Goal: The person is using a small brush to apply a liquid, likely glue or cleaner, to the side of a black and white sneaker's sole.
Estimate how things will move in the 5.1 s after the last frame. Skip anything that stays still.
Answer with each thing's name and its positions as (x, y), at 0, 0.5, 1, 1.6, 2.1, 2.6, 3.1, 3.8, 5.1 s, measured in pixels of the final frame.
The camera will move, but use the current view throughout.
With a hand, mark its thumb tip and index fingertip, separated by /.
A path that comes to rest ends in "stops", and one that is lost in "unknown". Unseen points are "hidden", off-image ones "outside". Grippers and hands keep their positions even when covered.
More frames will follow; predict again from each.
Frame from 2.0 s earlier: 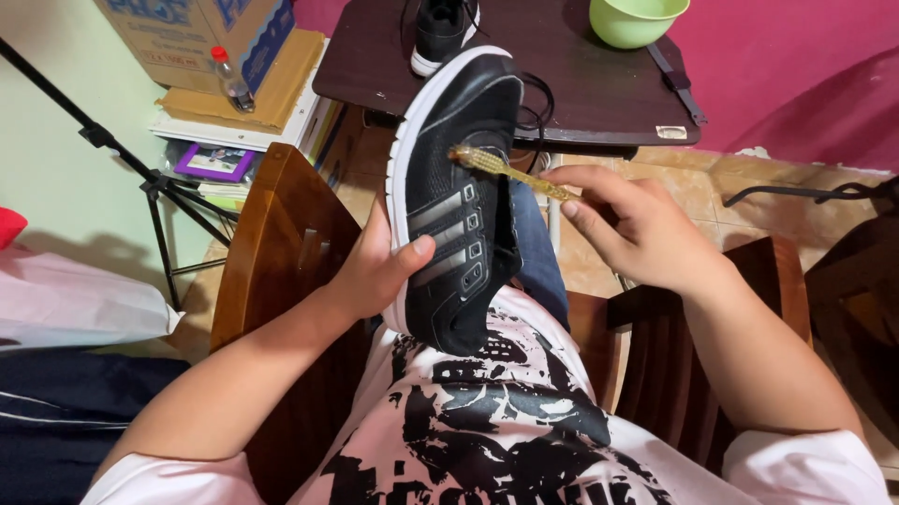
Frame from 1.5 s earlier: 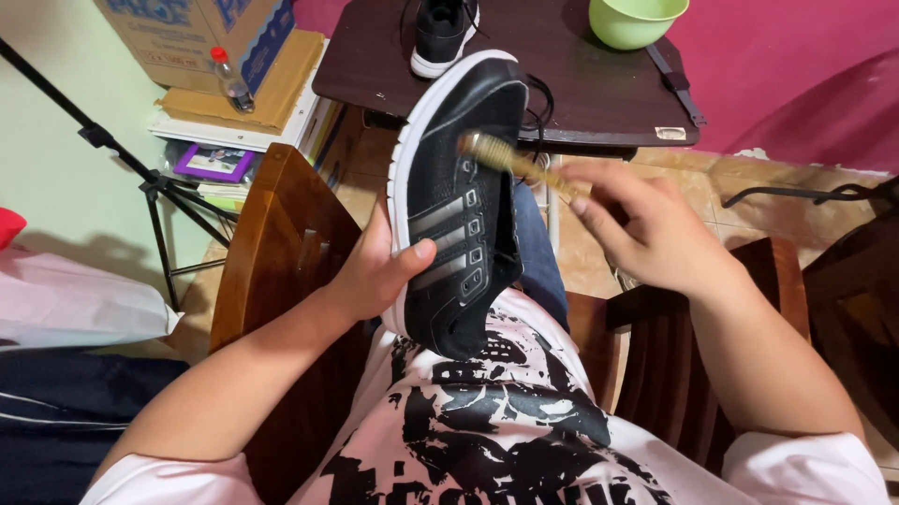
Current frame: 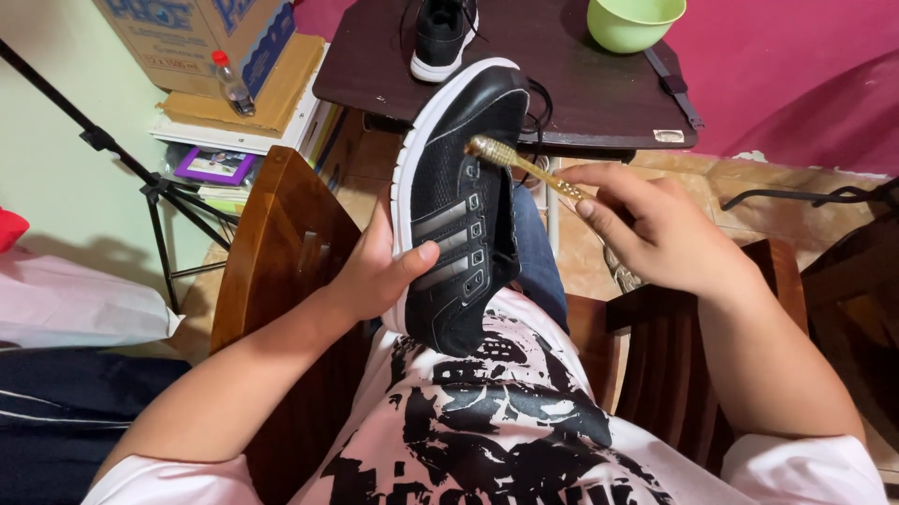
black sneaker with white sole and silver stripes: (455, 208) (454, 204) (455, 204) (454, 176) (475, 128) (469, 193) (476, 198) (482, 190) (471, 178)
yellow translucent toothbrush: (534, 170) (534, 171) (528, 188) (497, 204) (510, 142) (503, 203) (499, 208) (487, 223) (500, 188)
left hand: (440, 252)/(414, 174) (434, 244)/(420, 175) (436, 244)/(420, 178) (449, 220)/(412, 158) (484, 172)/(427, 124) (474, 221)/(433, 185) (489, 234)/(448, 205) (486, 247)/(442, 197) (467, 247)/(439, 202)
right hand: (588, 205)/(560, 181) (587, 208)/(563, 182) (586, 221)/(559, 198) (553, 222)/(522, 202) (530, 179)/(523, 152) (512, 232)/(512, 212) (513, 240)/(510, 222) (511, 250)/(504, 233) (536, 200)/(531, 192)

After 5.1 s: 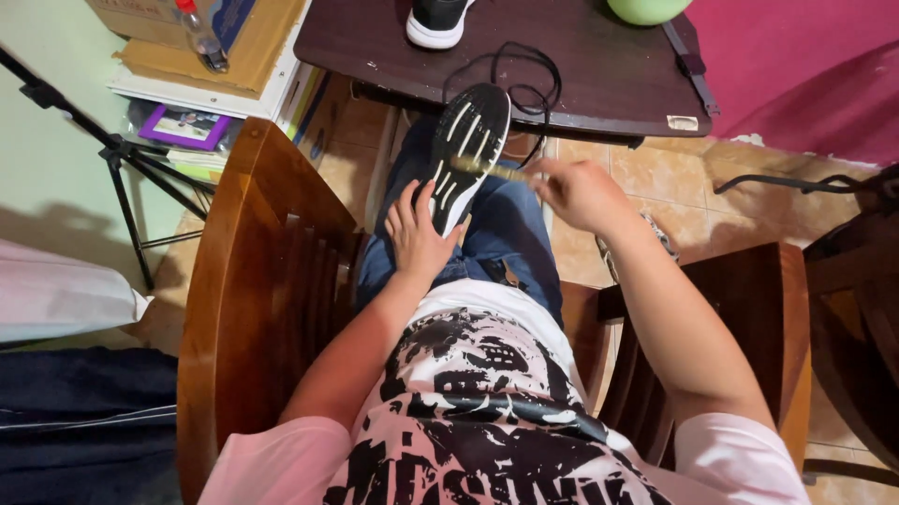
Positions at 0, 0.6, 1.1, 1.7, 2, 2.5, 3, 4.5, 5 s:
black sneaker with white sole and silver stripes: (466, 157) (473, 162) (477, 164) (478, 164) (478, 163) (472, 162) (470, 175) (476, 187) (476, 188)
yellow translucent toothbrush: (499, 171) (503, 156) (502, 167) (494, 152) (489, 153) (544, 124) (515, 172) (499, 180) (497, 184)
right hand: (537, 186)/(531, 177) (536, 172)/(528, 161) (529, 179)/(521, 165) (522, 169)/(517, 158) (518, 168)/(515, 162) (566, 164)/(565, 151) (541, 199)/(537, 199) (528, 195)/(535, 196) (524, 204)/(529, 205)

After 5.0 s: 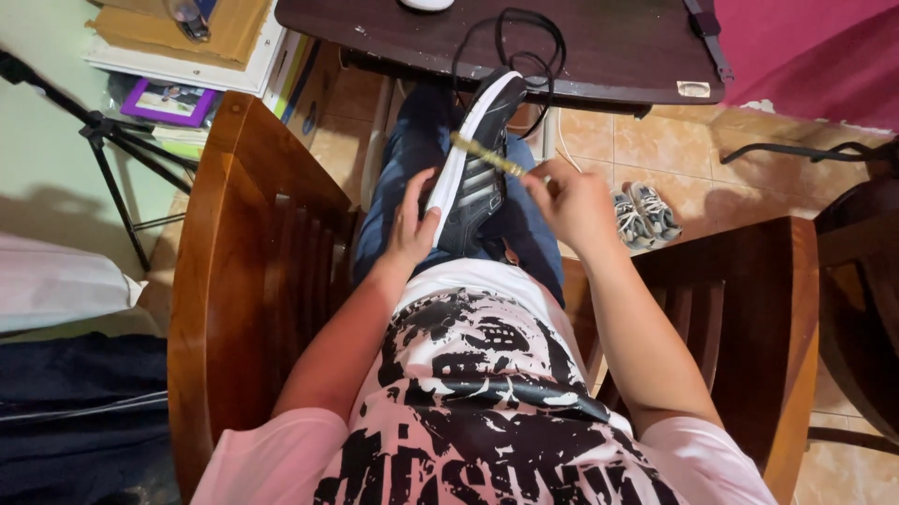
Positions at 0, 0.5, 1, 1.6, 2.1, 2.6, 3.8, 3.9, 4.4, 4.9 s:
yellow translucent toothbrush: (494, 160) (496, 172) (486, 184) (483, 197) (503, 193) (487, 203) (494, 171) (496, 171) (494, 167) (492, 150)
left hand: (438, 208)/(432, 168) (441, 207)/(432, 168) (442, 206)/(433, 167) (434, 204)/(428, 166) (427, 202)/(427, 169) (422, 200)/(424, 167) stops
right hand: (524, 182)/(529, 182) (531, 191)/(535, 190) (514, 200)/(522, 197) (509, 211)/(511, 207) (523, 203)/(523, 199) (513, 196)/(522, 200) (509, 177)/(533, 187) (512, 173)/(534, 180) (510, 173)/(529, 185) (510, 161)/(530, 175)

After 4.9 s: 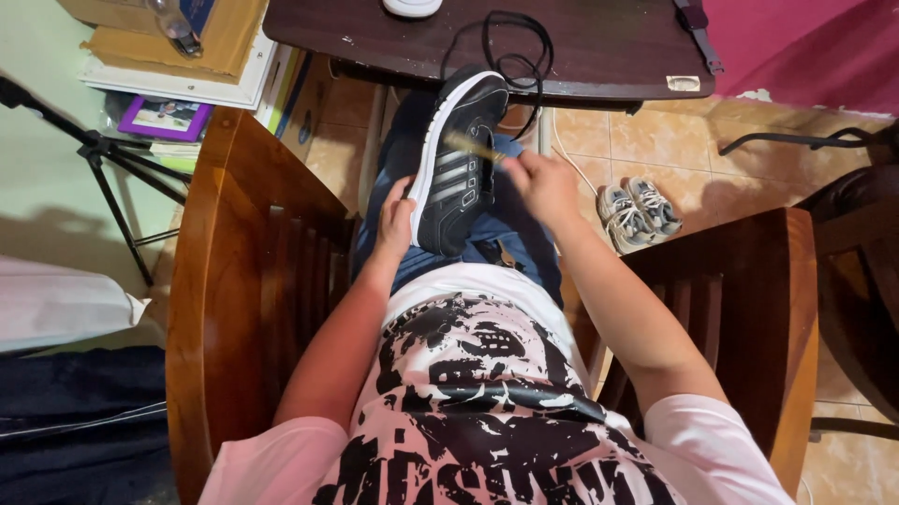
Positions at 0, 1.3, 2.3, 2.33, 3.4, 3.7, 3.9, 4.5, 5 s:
yellow translucent toothbrush: (483, 151) (530, 189) (479, 199) (487, 191) (482, 153) (462, 188) (485, 173) (495, 192) (504, 179)
left hand: (413, 203)/(418, 176) (433, 194)/(411, 167) (438, 197)/(405, 168) (438, 197)/(406, 169) (448, 200)/(410, 169) (439, 201)/(408, 171) (432, 198)/(412, 173) stops
right hand: (501, 162)/(522, 175) (537, 206)/(527, 217) (498, 221)/(495, 209) (499, 221)/(496, 209) (514, 181)/(506, 166) (495, 205)/(485, 194) (510, 195)/(501, 182) (527, 207)/(521, 202) (527, 198)/(524, 193)

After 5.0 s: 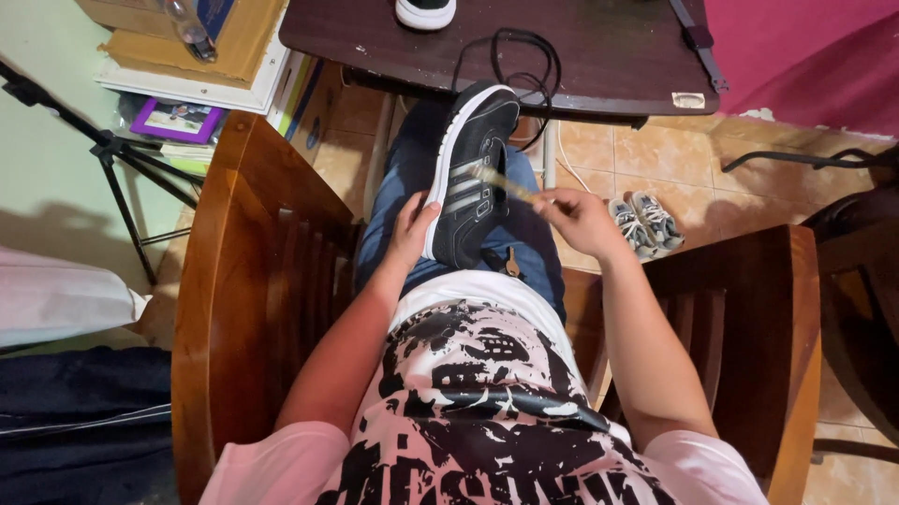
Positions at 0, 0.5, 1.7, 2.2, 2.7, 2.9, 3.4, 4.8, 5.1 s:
black sneaker with white sole and silver stripes: (468, 177) (459, 167) (464, 169) (470, 171) (469, 161) (464, 156) (460, 156) (447, 159) (451, 161)
yellow translucent toothbrush: (513, 188) (509, 183) (502, 178) (516, 122) (526, 153) (517, 165) (524, 152) (480, 201) (481, 191)
left hand: (438, 203)/(439, 192) (424, 202)/(423, 184) (438, 200)/(429, 180) (443, 205)/(429, 178) (451, 220)/(419, 182) (451, 215)/(418, 186) (448, 212)/(415, 183) (416, 197)/(405, 178) (421, 199)/(410, 180)
right hand: (536, 207)/(532, 201) (531, 205)/(526, 197) (520, 211)/(516, 200) (546, 159)/(542, 139) (565, 188)/(553, 170) (560, 199)/(545, 185) (560, 194)/(547, 175) (515, 220)/(507, 210) (514, 211)/(507, 203)

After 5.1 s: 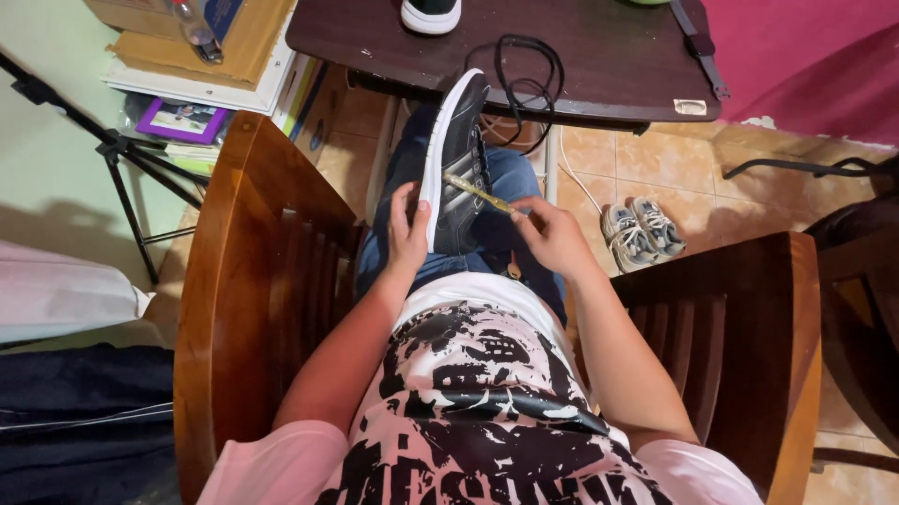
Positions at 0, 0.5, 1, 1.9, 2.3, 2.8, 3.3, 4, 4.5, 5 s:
black sneaker with white sole and silver stripes: (454, 166) (475, 159) (545, 120) (543, 48) (459, 128) (473, 130) (479, 136) (493, 111) (495, 132) (487, 144)
yellow translucent toothbrush: (483, 195) (519, 188) (612, 177) (673, 133) (605, 193) (533, 237) (527, 238) (604, 160) (608, 140) (551, 185)
left hand: (424, 203)/(413, 184) (434, 195)/(428, 175) (526, 232)/(489, 150) (523, 174)/(448, 62) (456, 251)/(391, 161) (464, 259)/(396, 150) (484, 282)/(414, 169) (448, 235)/(399, 149) (419, 212)/(425, 153) (450, 250)/(401, 151)
right hand: (516, 216)/(509, 207) (509, 222)/(516, 209) (554, 204)/(562, 189) (694, 185)/(667, 177) (648, 230)/(645, 205) (589, 252)/(577, 241) (557, 270)/(550, 248) (633, 217)/(628, 188) (635, 210)/(631, 170) (594, 237)/(579, 206)

